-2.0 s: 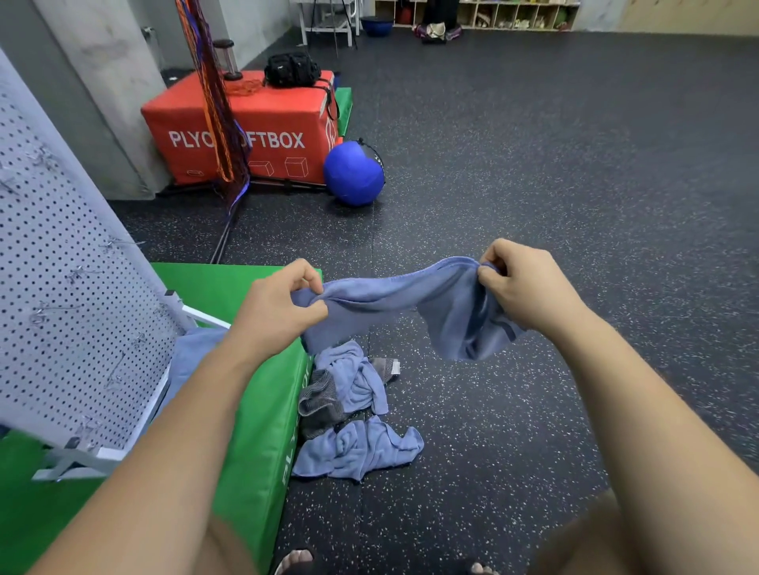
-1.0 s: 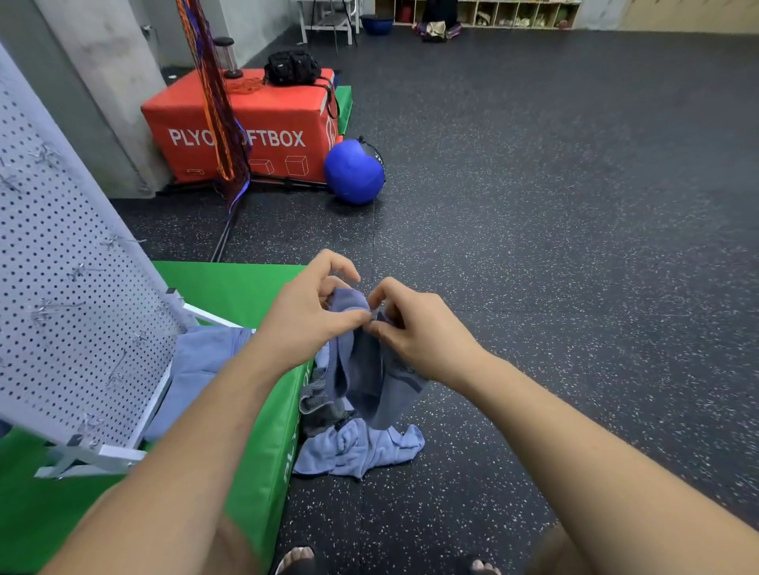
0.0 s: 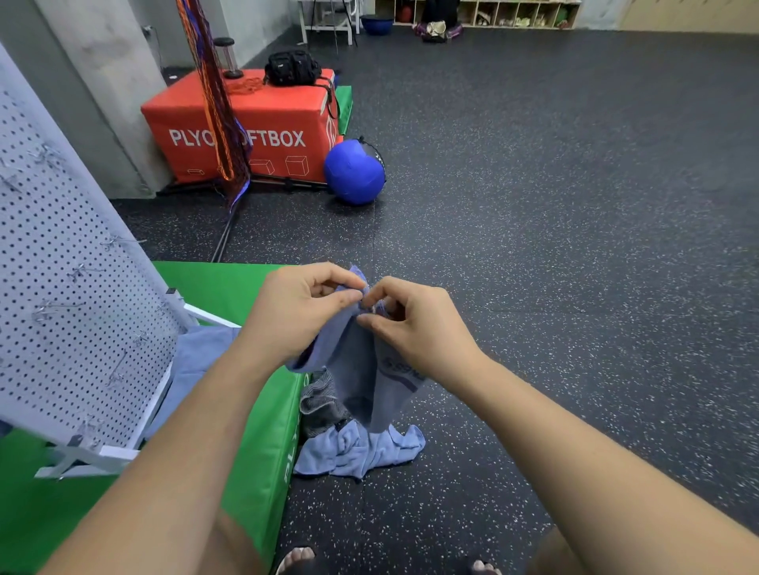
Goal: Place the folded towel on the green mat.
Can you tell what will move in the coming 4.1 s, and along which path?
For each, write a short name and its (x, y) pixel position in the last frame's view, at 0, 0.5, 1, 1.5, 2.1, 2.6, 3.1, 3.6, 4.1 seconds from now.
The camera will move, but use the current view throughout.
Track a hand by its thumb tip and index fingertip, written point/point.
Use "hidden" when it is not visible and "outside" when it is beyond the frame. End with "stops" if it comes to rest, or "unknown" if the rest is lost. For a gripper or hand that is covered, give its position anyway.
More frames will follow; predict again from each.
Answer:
blue towel with printed lettering: (365, 364) (369, 365) (374, 358) (376, 362) (367, 360) (367, 354) (400, 334) (413, 316) (413, 320)
left hand: (354, 296)/(360, 287) (348, 297)/(368, 279) (351, 305)/(357, 297) (373, 307)/(365, 302) (359, 306)/(358, 305) (364, 303)/(366, 302) (363, 316)/(361, 297) (361, 308)/(368, 293) (357, 311)/(370, 288)
right hand: (363, 318)/(371, 311) (368, 317)/(378, 315) (376, 304)/(387, 304) (377, 304)/(388, 305) (361, 318)/(382, 293) (383, 311)/(370, 297) (414, 275)/(420, 276) (433, 264)/(436, 266) (432, 264)/(434, 268)

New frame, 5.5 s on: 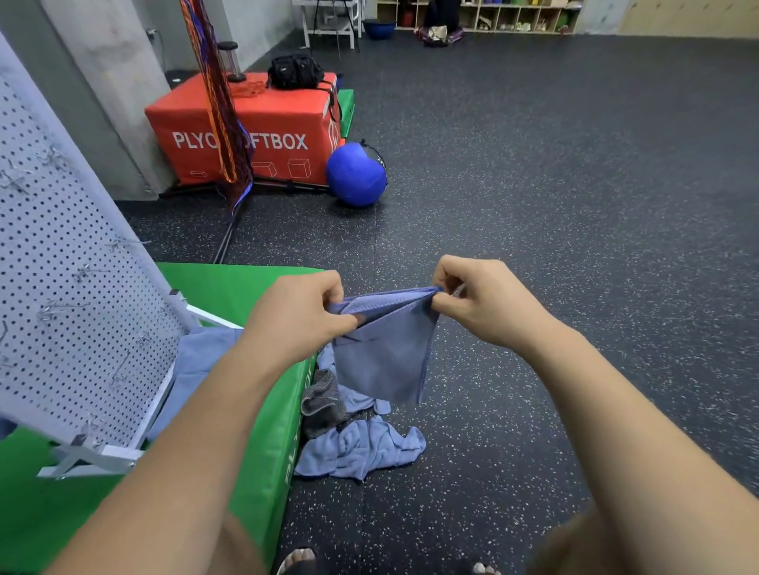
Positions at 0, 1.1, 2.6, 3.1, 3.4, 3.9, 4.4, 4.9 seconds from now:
blue towel with printed lettering: (385, 344) (395, 352) (397, 353) (374, 376) (396, 350) (423, 297) (405, 310) (389, 332)
left hand: (359, 320)/(328, 312) (340, 329)/(333, 330) (367, 303)/(371, 303) (384, 312)/(373, 294) (383, 366)/(384, 345) (344, 325)/(342, 315) (342, 274)/(336, 286) (380, 297)/(381, 293)
right hand: (439, 301)/(448, 298) (435, 313)/(447, 309) (454, 316)/(465, 314) (381, 321)/(388, 316) (409, 285)/(415, 283) (489, 234)/(498, 241) (467, 244)/(478, 254) (389, 286)/(403, 292)

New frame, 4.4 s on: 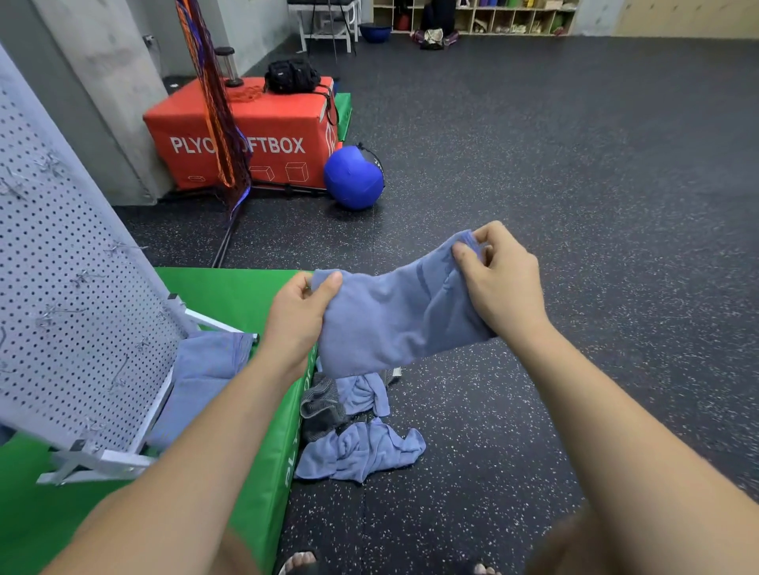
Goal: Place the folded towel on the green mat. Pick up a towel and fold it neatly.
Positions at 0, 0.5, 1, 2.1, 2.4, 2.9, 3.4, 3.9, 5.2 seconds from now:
blue towel with printed lettering: (401, 312) (384, 333) (363, 319) (196, 391) (201, 390) (191, 340) (202, 338) (212, 344) (212, 344)
blue towel: (359, 451) (359, 451) (359, 451) (359, 451) (359, 451) (359, 451) (359, 451) (359, 451) (359, 412)
left hand: (338, 276)/(333, 288) (376, 298)/(377, 295) (378, 303)/(371, 284) (199, 386)/(205, 366) (189, 404)/(197, 388) (175, 351)/(178, 341) (206, 351)/(206, 336) (314, 408)/(318, 398) (338, 389)/(341, 385)
right hand: (461, 245)/(473, 255) (385, 288)/(399, 293) (387, 296)/(368, 277) (246, 414)/(259, 394) (240, 394)/(247, 392) (221, 361)/(224, 338) (262, 358)/(258, 350) (355, 423)/(353, 420) (360, 411)/(366, 387)

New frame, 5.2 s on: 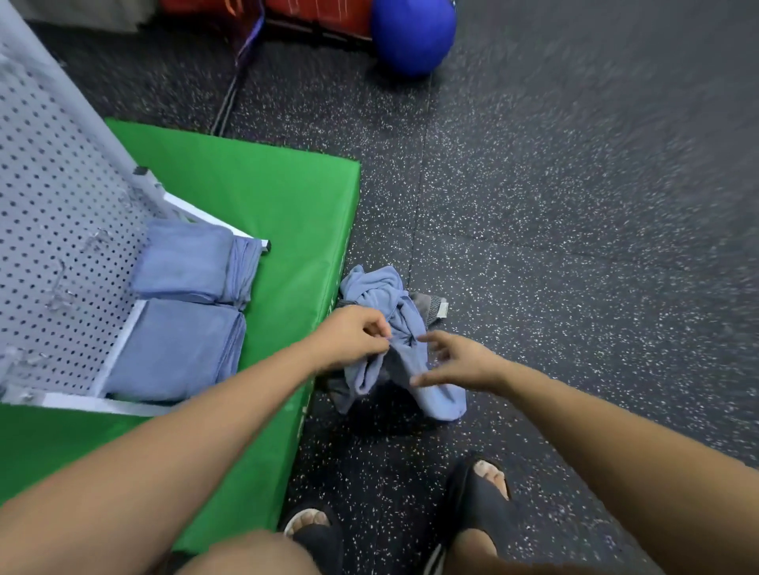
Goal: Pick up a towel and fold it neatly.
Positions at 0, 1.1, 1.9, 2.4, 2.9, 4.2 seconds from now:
blue towel: (401, 371) (596, 358) (659, 322) (632, 342) (581, 305) (628, 363)
left hand: (382, 347)/(388, 343) (691, 136)/(678, 117) (678, 230)/(683, 184) (717, 201)/(706, 191) (541, 231)/(535, 222) (692, 213)/(679, 202)
right hand: (412, 385)/(417, 343) (733, 142)/(684, 145) outside outside outside (722, 210)/(748, 242)

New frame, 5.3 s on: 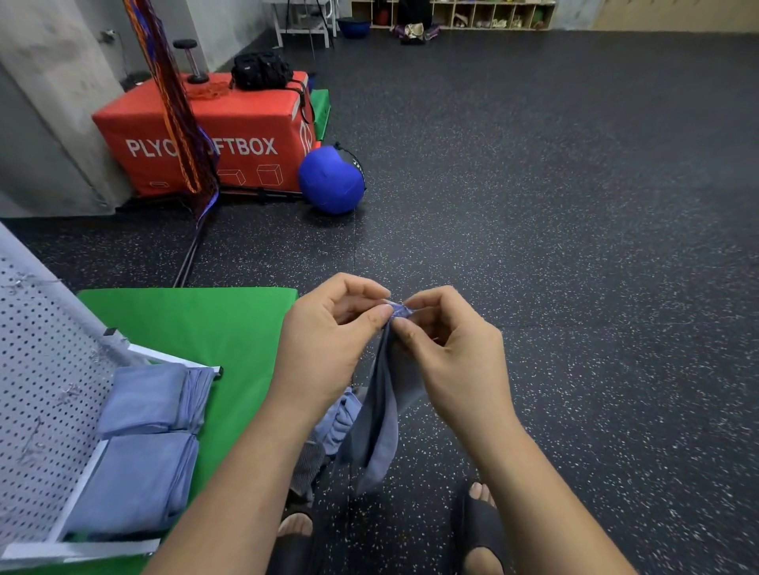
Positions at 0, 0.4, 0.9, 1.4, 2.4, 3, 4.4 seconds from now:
blue towel: (382, 397) (390, 410) (385, 395) (377, 371) (388, 376) (405, 381) (429, 355)
left hand: (387, 314)/(382, 299) (396, 330)/(389, 303) (372, 321)/(374, 294) (333, 302)/(332, 281) (370, 323)/(372, 298) (377, 358)/(384, 347) (379, 365)/(385, 352)
right hand: (398, 321)/(408, 314) (405, 316)/(414, 320) (416, 361)/(420, 352) (416, 345)/(435, 332) (399, 333)/(411, 294) (418, 305)/(421, 309) (476, 278)/(478, 279)

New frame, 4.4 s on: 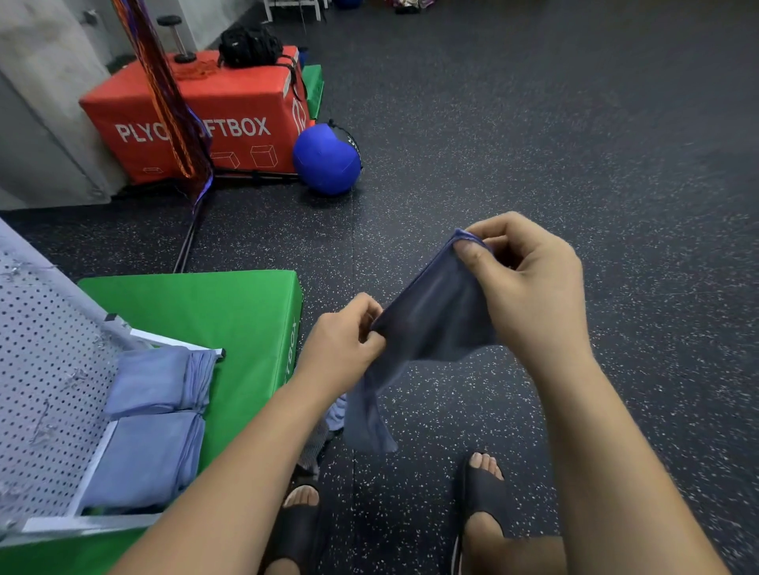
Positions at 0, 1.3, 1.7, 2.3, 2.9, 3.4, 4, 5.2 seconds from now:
blue towel: (421, 326) (385, 391) (392, 359) (395, 304) (359, 396) (365, 367) (371, 390) (369, 373)
left hand: (373, 338)/(379, 326) (379, 329)/(376, 324) (354, 347)/(353, 344) (308, 330)/(310, 324) (350, 323)/(353, 311) (351, 323)/(346, 301) (351, 314)/(350, 289) (346, 302)/(333, 268)
right hand: (464, 245)/(466, 246) (378, 343)/(388, 339) (396, 322)/(402, 322) (477, 262)/(475, 266) (357, 316)/(373, 301) (371, 317)/(375, 318) (363, 300)/(368, 306) (365, 301)/(377, 316)

